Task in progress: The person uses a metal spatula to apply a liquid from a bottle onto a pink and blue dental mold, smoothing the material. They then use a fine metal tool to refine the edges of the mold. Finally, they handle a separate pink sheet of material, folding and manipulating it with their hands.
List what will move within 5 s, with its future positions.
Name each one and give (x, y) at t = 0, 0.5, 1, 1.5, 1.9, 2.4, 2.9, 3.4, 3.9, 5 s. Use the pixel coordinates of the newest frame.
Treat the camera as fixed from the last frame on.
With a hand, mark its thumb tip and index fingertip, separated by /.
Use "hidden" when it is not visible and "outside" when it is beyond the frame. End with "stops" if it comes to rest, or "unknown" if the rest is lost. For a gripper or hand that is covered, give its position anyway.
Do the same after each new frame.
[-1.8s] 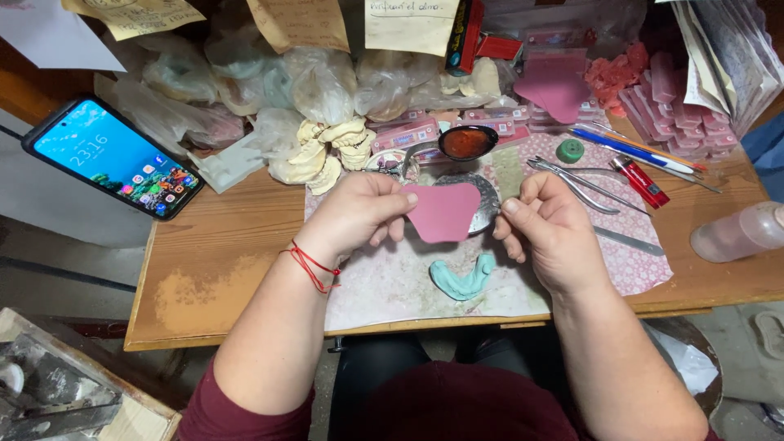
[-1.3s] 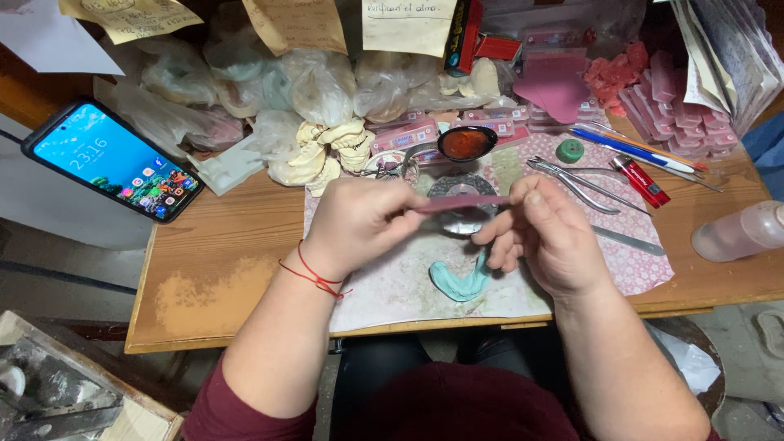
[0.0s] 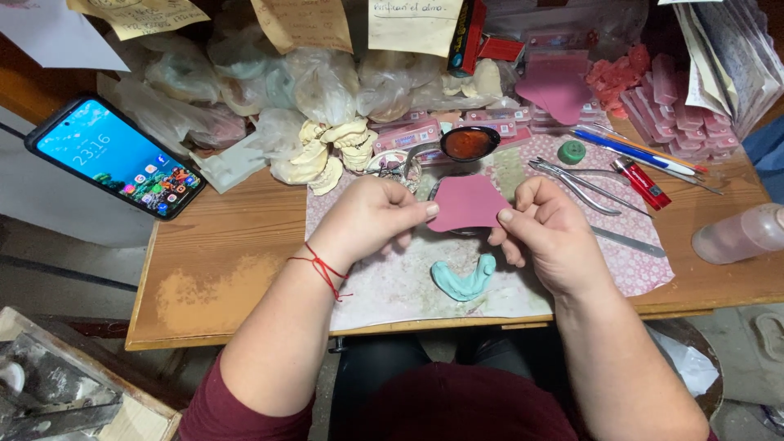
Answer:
pink wax sheet: (467, 205) (454, 208) (462, 186) (480, 198) (474, 202) (458, 211) (483, 197) (459, 187) (476, 208) (461, 205)
left hand: (432, 211)/(424, 233) (427, 210)/(428, 223) (430, 212)/(430, 213) (426, 200)/(435, 184) (421, 192)/(426, 184) (419, 191)/(423, 174) (447, 211)/(451, 209) (431, 199)/(423, 201) (447, 223)/(445, 223) (430, 214)/(429, 216)
right hand: (498, 216)/(516, 208) (505, 205)/(522, 200) (519, 195)/(521, 201) (523, 195)/(541, 186) (513, 200)/(535, 192) (496, 205)/(511, 187) (527, 196)/(519, 198) (503, 202)/(507, 204) (528, 216)/(526, 219) (509, 219)/(511, 224)

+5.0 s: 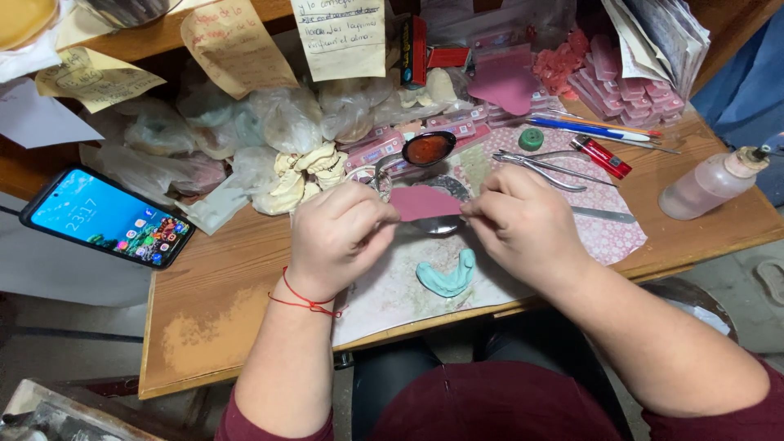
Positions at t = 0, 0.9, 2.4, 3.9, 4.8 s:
pink wax sheet: (425, 203) (421, 197) (447, 196) (446, 198) (421, 215)
left hand: (395, 216)/(395, 219) (388, 205)/(394, 208) (408, 211)/(420, 205) (409, 210)/(411, 211) (388, 197)/(377, 188)
right hand: (475, 209)/(476, 213) (459, 201)/(459, 201) (486, 193)/(482, 188) (497, 197)/(494, 198) (449, 197)/(473, 180)

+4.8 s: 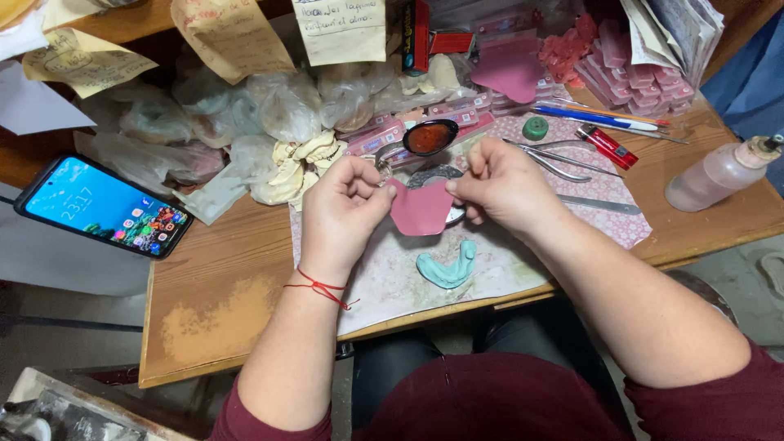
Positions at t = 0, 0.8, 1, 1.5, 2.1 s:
pink wax sheet: (421, 207) (440, 186) (457, 185) (434, 177) (423, 193)
left hand: (388, 188)/(377, 179) (405, 198)/(413, 194) (419, 203)/(423, 201) (399, 190)/(391, 201) (385, 182)/(386, 185)
right hand: (450, 188)/(475, 171) (482, 181)/(476, 178) (501, 175)/(497, 172) (484, 177)/(481, 177) (462, 185)/(461, 172)

